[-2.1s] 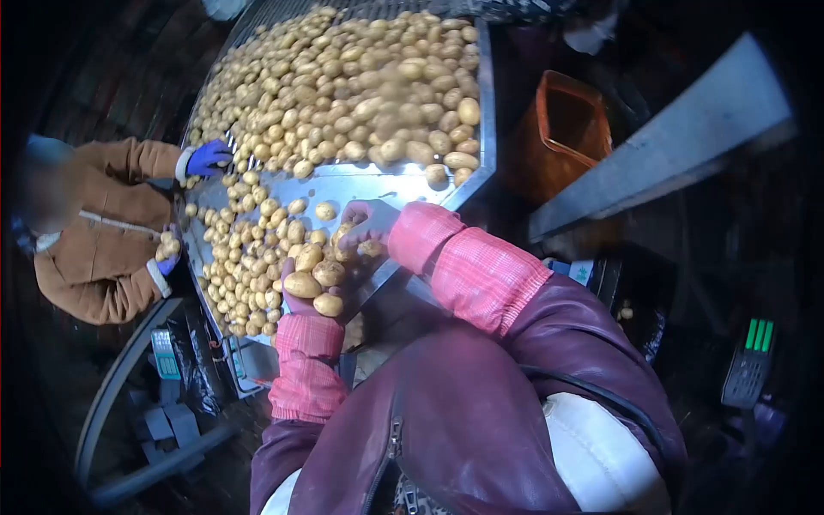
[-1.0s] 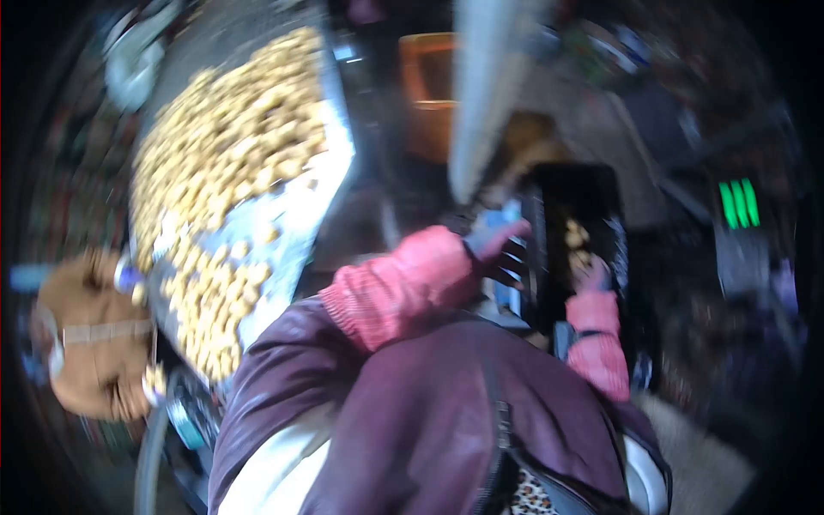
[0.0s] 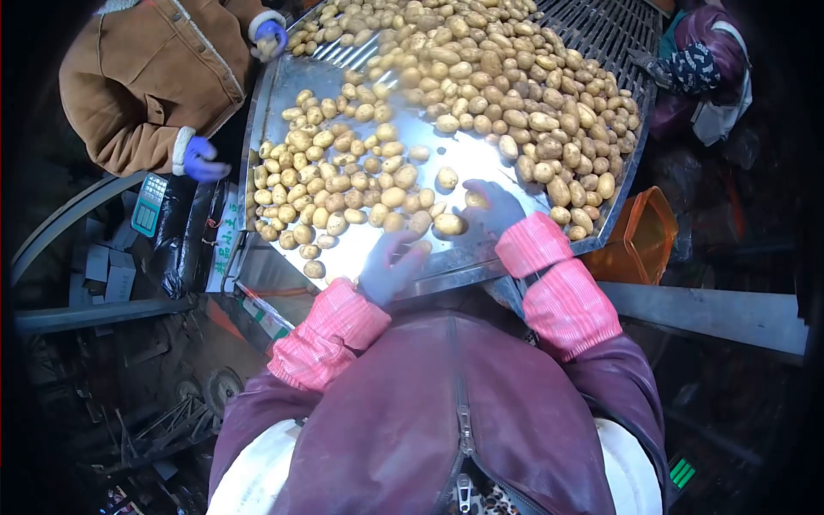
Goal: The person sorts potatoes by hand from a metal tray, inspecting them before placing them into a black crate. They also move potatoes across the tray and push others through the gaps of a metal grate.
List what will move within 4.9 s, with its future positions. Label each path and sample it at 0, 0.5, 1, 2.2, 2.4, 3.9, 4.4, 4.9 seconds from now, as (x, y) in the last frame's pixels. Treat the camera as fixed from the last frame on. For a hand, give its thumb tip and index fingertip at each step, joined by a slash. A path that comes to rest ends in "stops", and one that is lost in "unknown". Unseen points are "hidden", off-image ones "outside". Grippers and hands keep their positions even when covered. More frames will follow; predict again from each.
handful of yellow potatoes: (448, 224) (389, 254) (372, 281) (383, 264) (384, 266) (379, 257) stops
left hand: (418, 253)/(415, 236) (371, 230)/(395, 232) (358, 251)/(374, 221) (372, 237)/(396, 224) (372, 239)/(395, 226) (352, 228)/(384, 219) (354, 226)/(387, 219) (345, 233)/(389, 209)
right hand: (459, 208)/(465, 185) (428, 206)/(422, 187) (400, 185)/(392, 168) (430, 133)/(428, 106) (413, 153)/(406, 133) (507, 180)/(504, 146) (437, 223)/(426, 201) (432, 177)/(430, 151)

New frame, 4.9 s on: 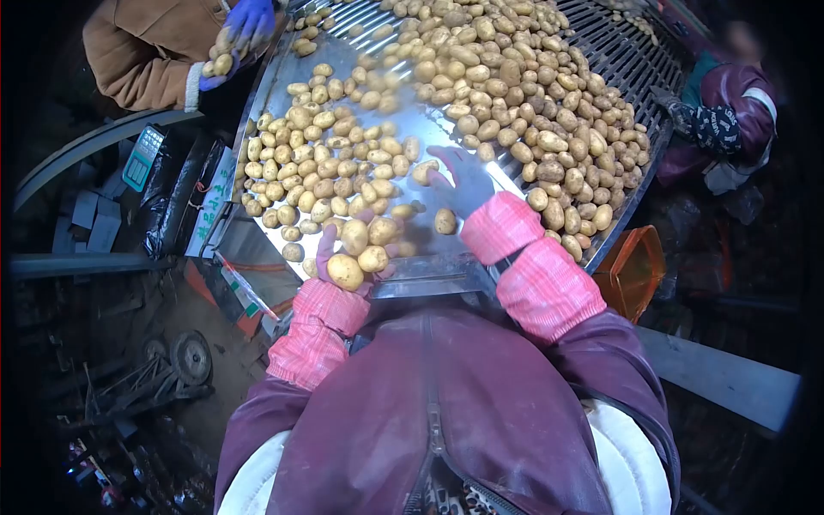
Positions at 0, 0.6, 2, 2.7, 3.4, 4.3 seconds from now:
handful of yellow potatoes: (359, 254) (363, 252) (376, 251) (489, 312) (552, 440) hidden
left hand: (325, 226)/(374, 207) (337, 217)/(381, 207) (347, 217)/(390, 212) (551, 320)/(554, 341) (594, 427)/(583, 425) (364, 222)/(346, 179)
right hand: (424, 181)/(427, 153) (443, 230)/(428, 207) (420, 252)/(427, 224) (548, 373)/(554, 353) (562, 448)/(561, 443) (493, 246)/(504, 224)

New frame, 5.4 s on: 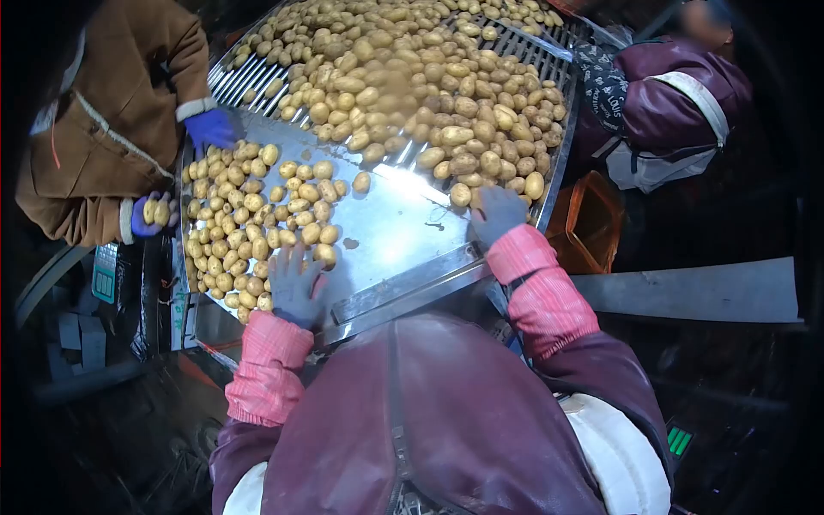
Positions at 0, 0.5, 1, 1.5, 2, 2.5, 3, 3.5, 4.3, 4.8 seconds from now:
oblong blemished potato: hidden (383, 251) (346, 280) (355, 281) (353, 280) (351, 280) (349, 284) (348, 287) (344, 283) (361, 297)
few brownish potatoes: hidden hidden hidden hidden hidden hidden hidden (450, 225) (392, 244) (438, 260)
left hand: (322, 280)/(319, 262) (361, 235)/(378, 226) (342, 257)/(355, 248) (348, 260)/(359, 252) (344, 261)/(359, 256) (343, 260)/(356, 254) (349, 270)/(357, 253) (346, 270)/(354, 252) (330, 258)/(350, 251) (345, 263)/(374, 266)
right hand: (469, 218)/(475, 197) (419, 221)/(423, 194) (467, 187)/(481, 164) (496, 209)/(496, 185) (444, 259)/(436, 234) (458, 228)/(456, 207) (468, 191)/(457, 175) (461, 222)/(464, 216) (390, 255)/(388, 227) (453, 225)/(415, 236)

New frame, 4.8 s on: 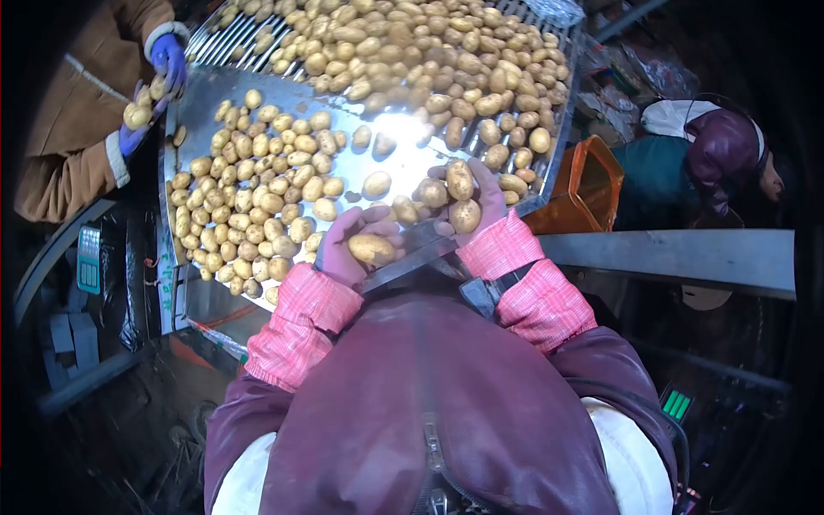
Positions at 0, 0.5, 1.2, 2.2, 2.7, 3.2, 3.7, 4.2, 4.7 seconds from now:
oblong blemished potato: (371, 250) (390, 237) (416, 245) (467, 258) hidden hidden hidden hidden hidden
few brownish potatoes: (461, 200) (531, 264) hidden hidden hidden hidden hidden hidden hidden
handful of large potatoes: hidden hidden hidden hidden hidden hidden (325, 257) (340, 253) (349, 255)
left hand: (352, 211)/(383, 215) (375, 229)/(389, 215) (403, 230)/(417, 218) (426, 242)/(438, 228) (371, 259)/(364, 236) (365, 253)/(366, 252) (313, 230)/(328, 218) (334, 219)/(354, 221) (348, 219)/(361, 224)
right hand: (478, 161)/(435, 174) (548, 241)/(527, 242) (508, 260)/(485, 250) (476, 237)/(455, 232) (480, 259)/(471, 257) (367, 197)/(364, 176) (379, 165)/(374, 134) (447, 206)/(444, 169) (457, 156)/(458, 124)

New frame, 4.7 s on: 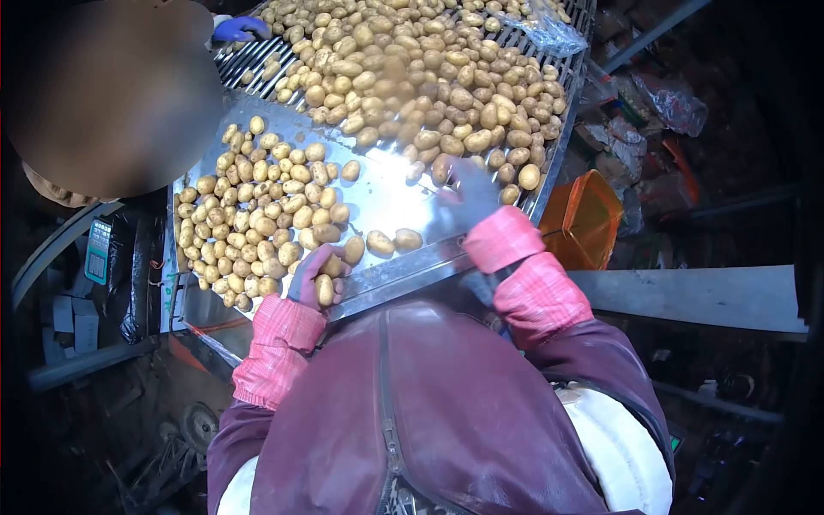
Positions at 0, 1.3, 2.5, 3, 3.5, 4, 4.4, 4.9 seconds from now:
handful of large potatoes: (327, 281) (341, 267) (340, 259) (319, 249) (310, 244) (302, 260) (277, 283) (262, 297)
left hand: (328, 248)/(342, 253) (325, 236)/(360, 225) (318, 229)/(354, 227) (291, 220)/(337, 207) (291, 208)/(328, 202) (271, 226)/(317, 220) (240, 251)/(288, 241) (224, 274)/(265, 262)
right hand: (436, 193)/(440, 161) (469, 236)/(474, 194) (522, 190)/(518, 169) (376, 219)/(372, 190) (425, 168)/(430, 143) (452, 154)/(456, 131) (392, 214)/(386, 196) (362, 233)/(360, 216)

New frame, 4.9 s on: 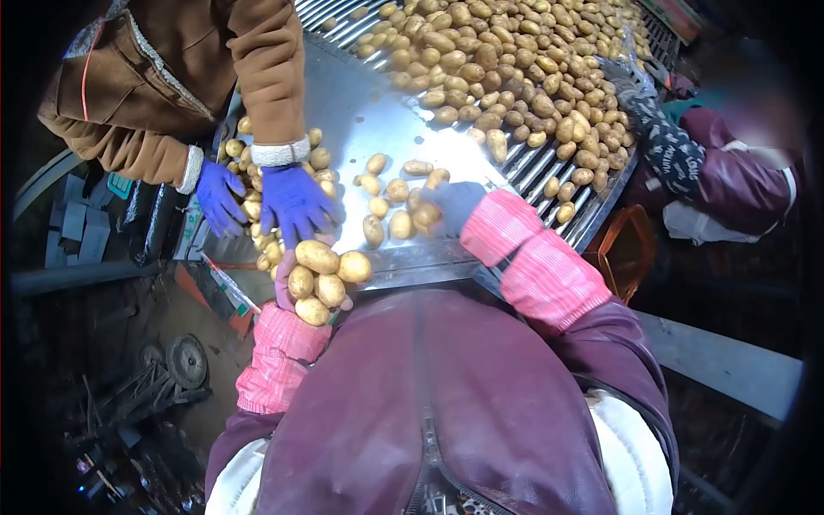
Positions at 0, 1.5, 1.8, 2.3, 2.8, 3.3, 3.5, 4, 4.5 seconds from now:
handful of large potatoes: (322, 277) (503, 326) (542, 368) (584, 427) hidden hidden hidden hidden hidden
small handful of large potatoes: hidden (571, 352) (576, 409) hidden hidden hidden hidden hidden hidden
metal tray guide bar: (418, 263) (418, 263) (418, 263) (418, 263) (418, 263) (418, 263) (418, 263) (426, 253) (381, 201)
left hand: (283, 249)/(328, 241) (518, 291)/(527, 314) (565, 342)/(559, 364) (591, 408)/(577, 411) (511, 326)/(509, 319) (388, 258)/(394, 265) (382, 273)/(380, 255) (385, 252)/(378, 235) (354, 219)/(350, 205)
right hand: (429, 228)/(429, 207) (600, 351)/(581, 337) (589, 410)/(574, 408) (553, 427)/(553, 422) (560, 311)/(562, 300) (493, 228)/(500, 208) (494, 237)/(501, 210) (496, 255)/(495, 235) (410, 227)/(410, 203)

